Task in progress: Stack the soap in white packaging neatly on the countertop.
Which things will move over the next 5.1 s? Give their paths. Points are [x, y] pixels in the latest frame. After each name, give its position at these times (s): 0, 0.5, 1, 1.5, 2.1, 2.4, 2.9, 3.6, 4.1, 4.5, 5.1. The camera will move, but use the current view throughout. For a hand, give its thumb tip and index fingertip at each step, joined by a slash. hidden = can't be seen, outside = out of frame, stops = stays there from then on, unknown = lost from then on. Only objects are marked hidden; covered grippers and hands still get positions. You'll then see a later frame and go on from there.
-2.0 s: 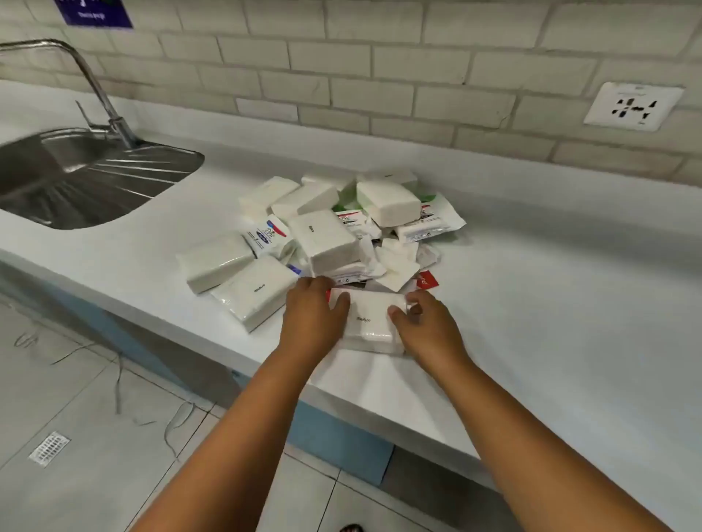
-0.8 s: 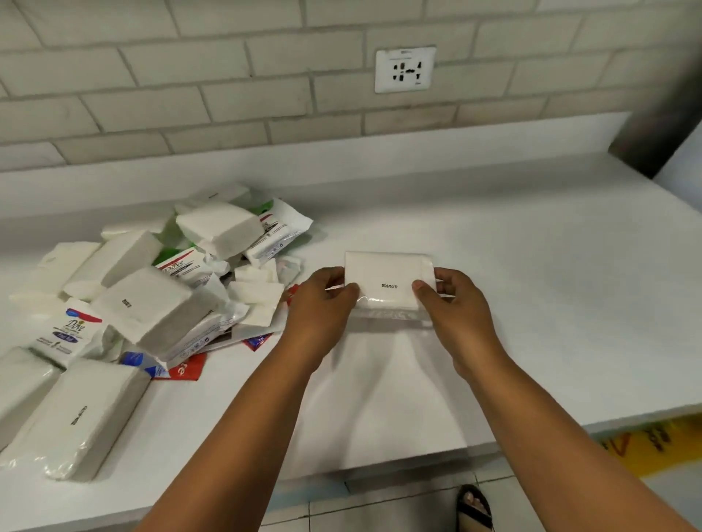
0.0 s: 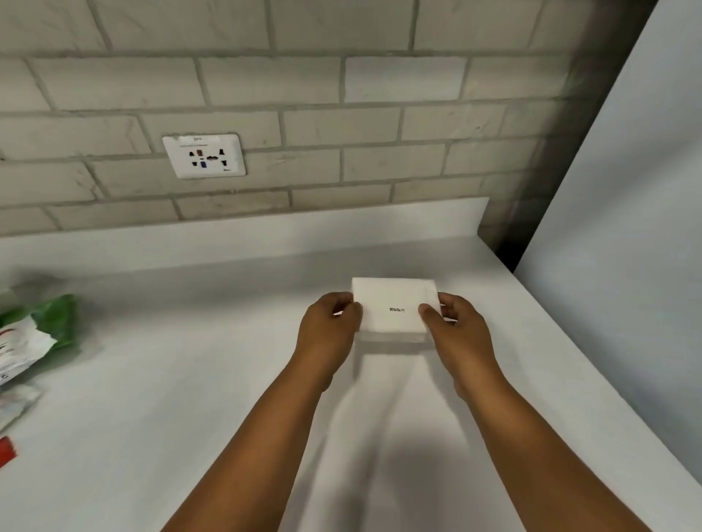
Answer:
white wrapped soap pack: [395, 307] [440, 262] [447, 240] [450, 237] [460, 243] stops
white wrapped soap pack: outside outside outside outside outside outside outside outside outside outside [187, 282]
left hand: [356, 305]/[362, 296] [416, 264]/[415, 265] [426, 240]/[421, 239] [429, 236]/[424, 235] [390, 216]/[381, 212] [293, 252]/[278, 248] outside outside outside outside [137, 289]/[135, 286]
right hand: [425, 303]/[431, 291] [466, 254]/[470, 251] [472, 234]/[474, 231] [474, 229]/[473, 229] [436, 213]/[440, 207] [324, 250]/[327, 241] [58, 329]/[77, 311] outside outside outside [220, 277]/[231, 266]

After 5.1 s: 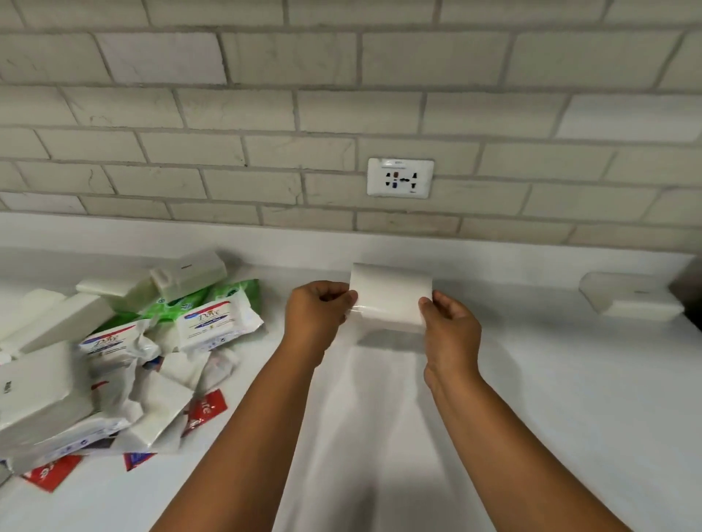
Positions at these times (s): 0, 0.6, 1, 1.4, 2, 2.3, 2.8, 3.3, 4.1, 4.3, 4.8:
white wrapped soap pack: [389, 295] [612, 301] [653, 286] [637, 282] stops
white wrapped soap pack: [189, 274] [189, 274] [189, 274] [189, 274] [189, 274] [189, 274] [189, 274] [189, 274] [195, 269] [198, 270] [202, 258]
left hand: [354, 294]/[351, 291] [594, 296]/[600, 293] [639, 280]/[651, 276] [629, 275]/[632, 273] [628, 258]/[615, 266] [619, 238]/[619, 253] [433, 230]/[428, 236] [174, 242]/[183, 255] [172, 263]/[168, 276] [176, 270]/[172, 277] [183, 260]/[181, 268]
right hand: [423, 297]/[430, 288] [686, 299]/[685, 294] outside [699, 275]/[692, 271] outside outside/[700, 227] [521, 229]/[516, 220] [275, 236]/[278, 227] [207, 250]/[228, 246] [210, 255]/[229, 259] [222, 247]/[233, 251]

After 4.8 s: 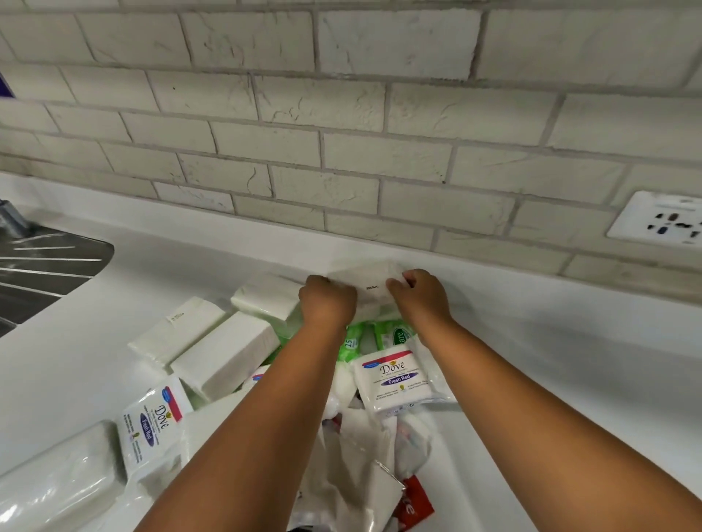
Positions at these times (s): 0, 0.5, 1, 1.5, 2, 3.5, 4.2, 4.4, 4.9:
white wrapped soap pack: [369, 290] [499, 294] outside outside outside outside stops
left hand: [342, 287]/[334, 294] [479, 298]/[464, 302] outside outside outside outside [375, 388]/[365, 375] [243, 399]/[233, 376] [206, 410]/[205, 405]
right hand: [391, 278]/[397, 282] [541, 297]/[561, 321] outside outside outside outside [442, 424]/[436, 401] [322, 457]/[327, 432] [265, 469]/[287, 460]

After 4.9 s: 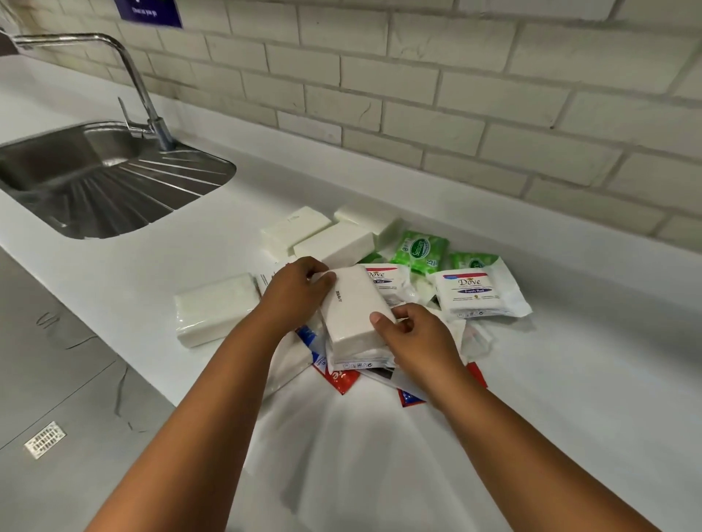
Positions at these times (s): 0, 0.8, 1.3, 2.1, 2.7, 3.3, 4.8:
white wrapped soap pack: [353, 309] [638, 352] outside outside outside outside outside
left hand: [332, 270]/[328, 271] [544, 321]/[538, 314] outside outside outside outside [337, 237]/[315, 230]
right hand: [375, 310]/[387, 314] [637, 339]/[655, 323] outside outside outside outside [424, 258]/[428, 248]

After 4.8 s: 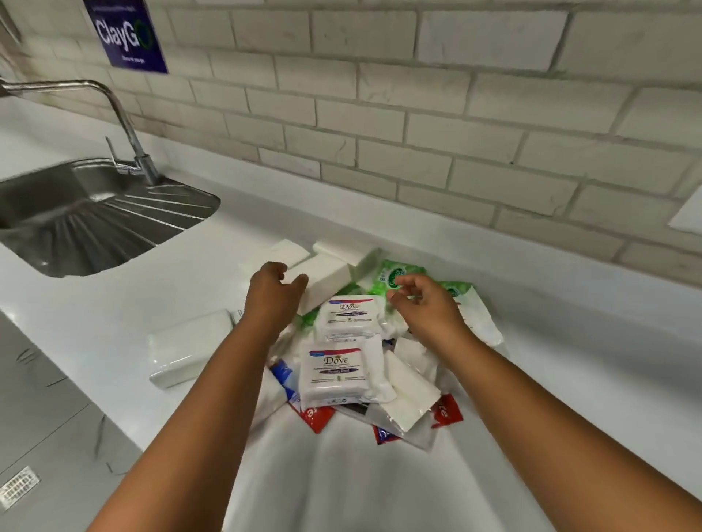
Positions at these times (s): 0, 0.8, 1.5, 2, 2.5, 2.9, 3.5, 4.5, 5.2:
white wrapped soap pack: [318, 280] [309, 276] [524, 318] outside outside outside outside outside outside
left hand: [305, 272]/[285, 265] [288, 276]/[279, 280] [484, 314]/[474, 296] outside outside outside outside outside [449, 279]/[433, 265]
right hand: [388, 290]/[392, 280] [333, 263]/[338, 269] [552, 334]/[564, 330] outside outside outside outside outside [474, 314]/[478, 290]

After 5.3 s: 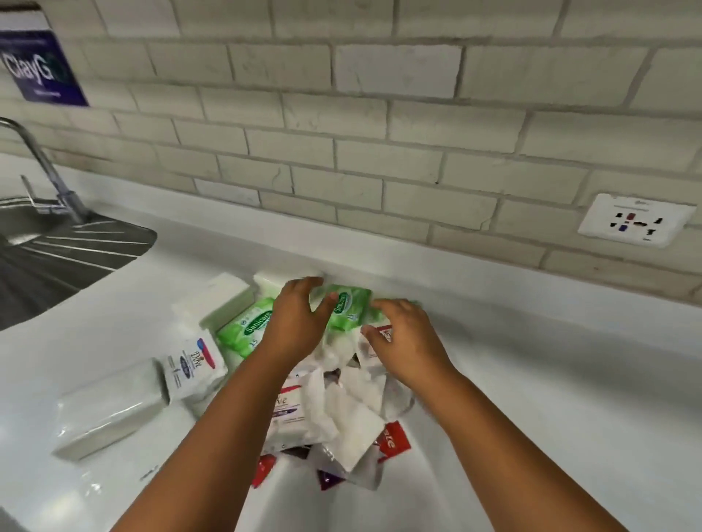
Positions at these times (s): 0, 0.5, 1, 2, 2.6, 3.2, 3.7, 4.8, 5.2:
white wrapped soap pack: [214, 302] [214, 302] [202, 293] [467, 312] outside outside outside outside hidden
left hand: [335, 293]/[322, 280] [216, 309]/[175, 287] [209, 317]/[177, 301] [449, 347]/[419, 298] outside outside outside [580, 303]/[573, 298] [378, 268]/[379, 268]
right hand: [364, 325]/[370, 300] [236, 286]/[244, 271] [223, 288]/[240, 282] [489, 323]/[509, 320] outside outside outside [617, 341]/[619, 324] [419, 308]/[424, 300]

